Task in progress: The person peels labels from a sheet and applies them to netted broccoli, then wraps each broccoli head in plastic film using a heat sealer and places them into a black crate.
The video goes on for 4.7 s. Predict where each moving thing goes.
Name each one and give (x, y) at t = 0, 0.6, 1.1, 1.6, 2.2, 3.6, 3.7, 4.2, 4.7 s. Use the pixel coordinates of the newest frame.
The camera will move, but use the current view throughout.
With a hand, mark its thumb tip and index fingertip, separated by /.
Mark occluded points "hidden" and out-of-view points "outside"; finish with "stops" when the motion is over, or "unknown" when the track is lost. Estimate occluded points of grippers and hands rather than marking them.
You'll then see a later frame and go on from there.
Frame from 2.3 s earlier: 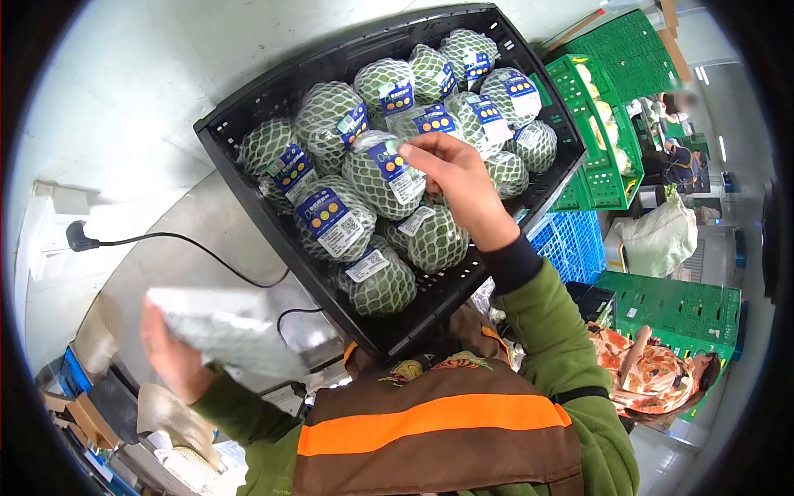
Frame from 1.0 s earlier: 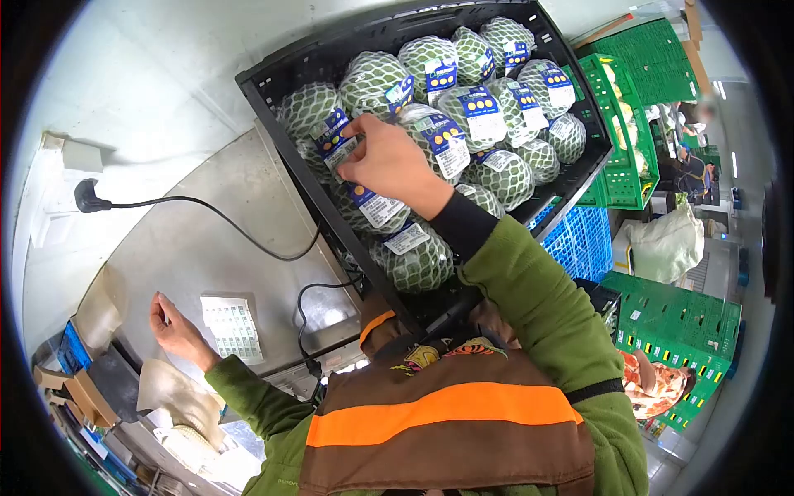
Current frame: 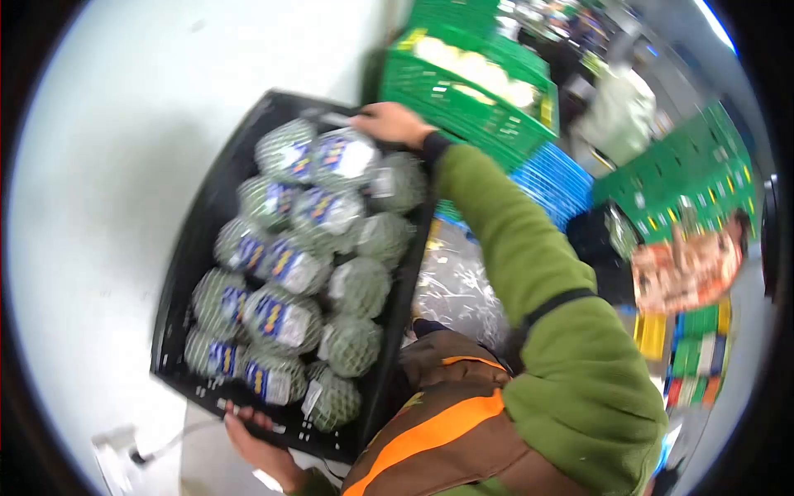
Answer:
black crate of labelled broccoli: (295, 273) (491, 276) (594, 271) (612, 244) (612, 219) (626, 207) stops

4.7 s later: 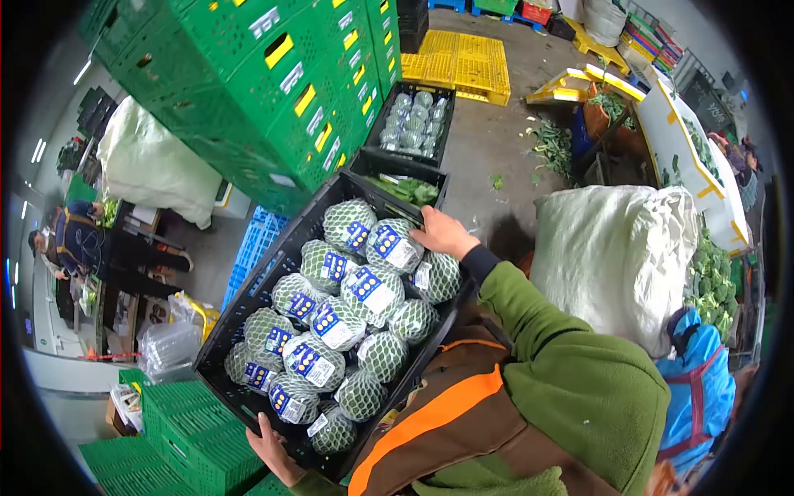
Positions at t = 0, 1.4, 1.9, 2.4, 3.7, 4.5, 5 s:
black crate of labelled broccoli: (337, 322) (285, 358) (298, 321) (307, 323) (312, 354) hidden hidden
left hand: (259, 413)/(259, 418) (238, 389)/(237, 384) (274, 365)/(280, 368) (285, 364)/(286, 369) (417, 468)/(418, 466) outside outside
right hand: (412, 233)/(426, 219) (431, 254)/(431, 259) (344, 191)/(352, 198) (337, 215)/(347, 218) (418, 408)/(422, 399) outside outside

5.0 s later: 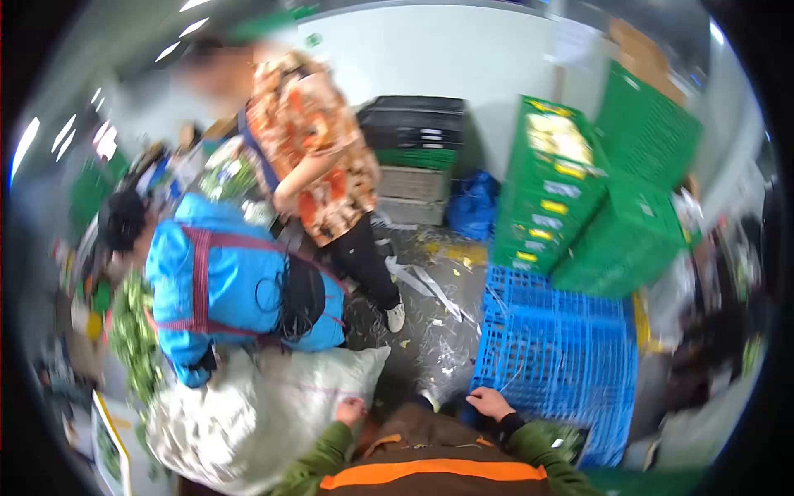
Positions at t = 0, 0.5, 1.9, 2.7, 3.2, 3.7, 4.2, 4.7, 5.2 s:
black folding crate: (413, 109) (413, 109) (415, 126) (429, 128) (429, 113) (443, 104) (414, 95) (416, 103) (406, 96)
left hand: (364, 400)/(364, 403) (393, 286)/(390, 293) (409, 93)/(409, 95) (398, 64)/(399, 70) (386, 84)/(397, 83) (378, 58)/(380, 56) (352, 59)/(355, 57) (358, 63)/(359, 56) (398, 61)/(396, 60)
right hand: (465, 398)/(469, 396) (480, 270)/(482, 273) (419, 80)/(422, 77) (423, 88)/(435, 91) (464, 55)/(465, 60) (485, 55)/(488, 59) (455, 55)/(463, 54) (435, 63)/(441, 68) (402, 49)/(407, 49)

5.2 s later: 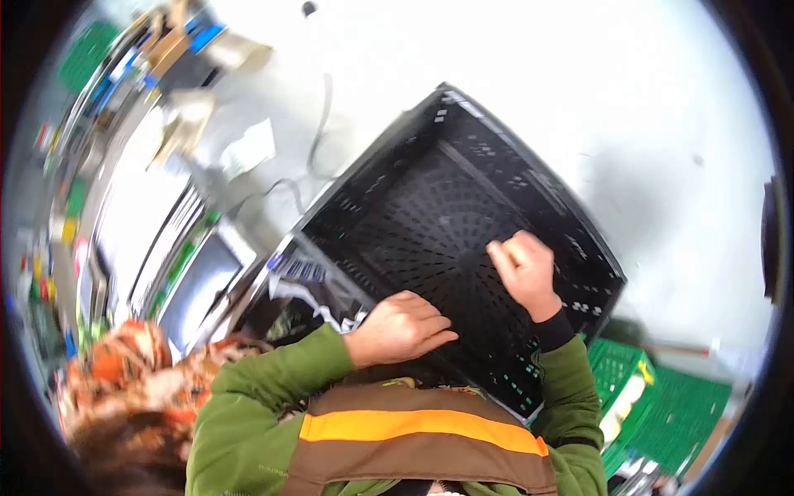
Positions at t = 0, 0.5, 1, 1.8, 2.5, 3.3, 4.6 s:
netted broccoli head: hidden hidden (135, 324) (135, 324) (145, 318) (116, 239) (113, 243)
left hand: (445, 333)/(441, 323) (423, 324)/(393, 323) (422, 331)/(395, 335) (187, 358)/(195, 357) (155, 316)/(169, 323) (117, 259)/(126, 256) (114, 292)/(115, 292)
right hand: (495, 248)/(508, 257) (395, 202)/(397, 183) (321, 154)/(327, 145) (304, 120)/(311, 113) (129, 314)/(130, 300) (100, 223)/(109, 214) (138, 224)/(141, 225)

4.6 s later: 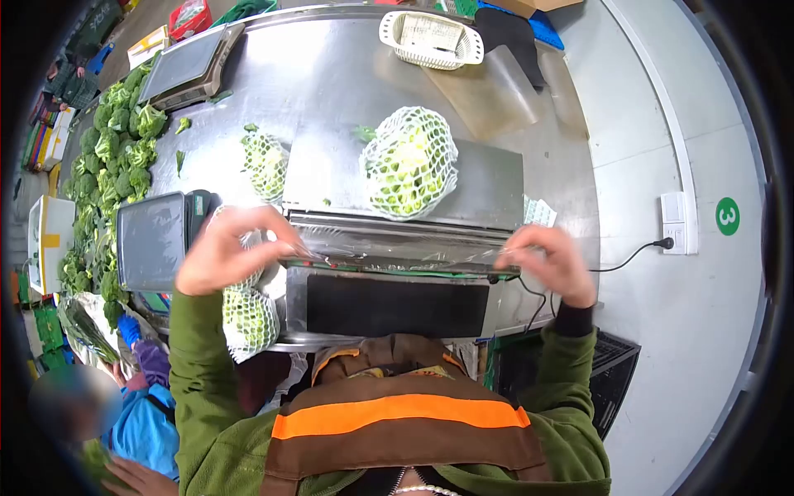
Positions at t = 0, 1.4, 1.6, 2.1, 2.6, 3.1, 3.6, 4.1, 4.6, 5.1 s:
netted broccoli head: (408, 164) (396, 372) (401, 369) (394, 369) (407, 366) (418, 368) (404, 355) (427, 401) (424, 404) (481, 349)
clear plastic film: (399, 246) (395, 365) (391, 360) (386, 366) (404, 365) (418, 367) (406, 351) (425, 394) (426, 404) (483, 350)
left hand: (291, 235)/(290, 233) (377, 376)/(380, 374) (378, 374)/(368, 390) (351, 364)/(352, 376) (361, 369)/(371, 380) (361, 359)/(365, 372) (388, 349)/(381, 344) (421, 370)/(428, 362) (411, 368)/(417, 353) (486, 383)/(483, 345)
right hand: (511, 243)/(508, 247) (431, 377)/(411, 373) (444, 371)/(422, 375) (450, 363)/(447, 374) (484, 348)/(476, 357) (479, 362)/(478, 374) (436, 343)/(432, 340) (437, 389)/(421, 381) (454, 375)/(421, 385) (503, 356)/(487, 342)

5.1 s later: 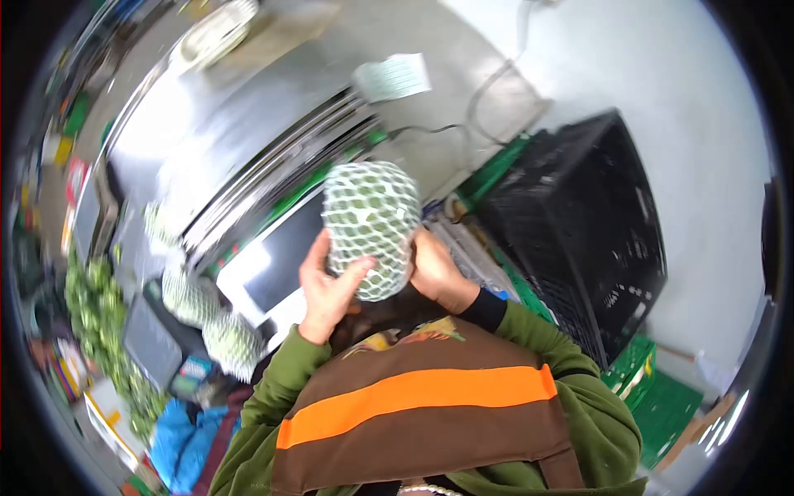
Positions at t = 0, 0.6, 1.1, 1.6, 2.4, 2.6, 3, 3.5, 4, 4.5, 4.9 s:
black folding crate: (581, 229) (581, 229) (637, 216) (562, 162) stops
netted broccoli head: (371, 229) (619, 174) (581, 156) (581, 157) hidden hidden hidden hidden hidden hidden hidden
netted broccoli head: (232, 343) (232, 343) (232, 343) (232, 343) (232, 343) (233, 342) (223, 354) (203, 151) stops
clear plastic film: (371, 229) (619, 174) (581, 156) (581, 157) hidden hidden hidden hidden hidden hidden hidden
clear plastic film: hidden hidden hidden hidden hidden hidden hidden hidden (241, 202) (132, 182) (206, 161)
left hand: (373, 264)/(347, 226) (563, 198)/(562, 154) (542, 201)/(542, 179) (459, 208)/(447, 186) (228, 373)/(225, 377) (206, 351)/(209, 353) (201, 360)/(202, 357) (176, 137)/(178, 127) (191, 251)/(188, 243) (91, 231)/(94, 229) (191, 179)/(171, 137)
right hand: (409, 220)/(385, 218) (616, 179)/(637, 178) (576, 155)/(602, 156) (598, 166)/(611, 173) (215, 347)/(208, 324) (235, 348)/(248, 336) (220, 359)/(222, 341) (204, 145)/(227, 151) (313, 142)/(307, 132) (184, 73)/(193, 70) (226, 127)/(195, 119)

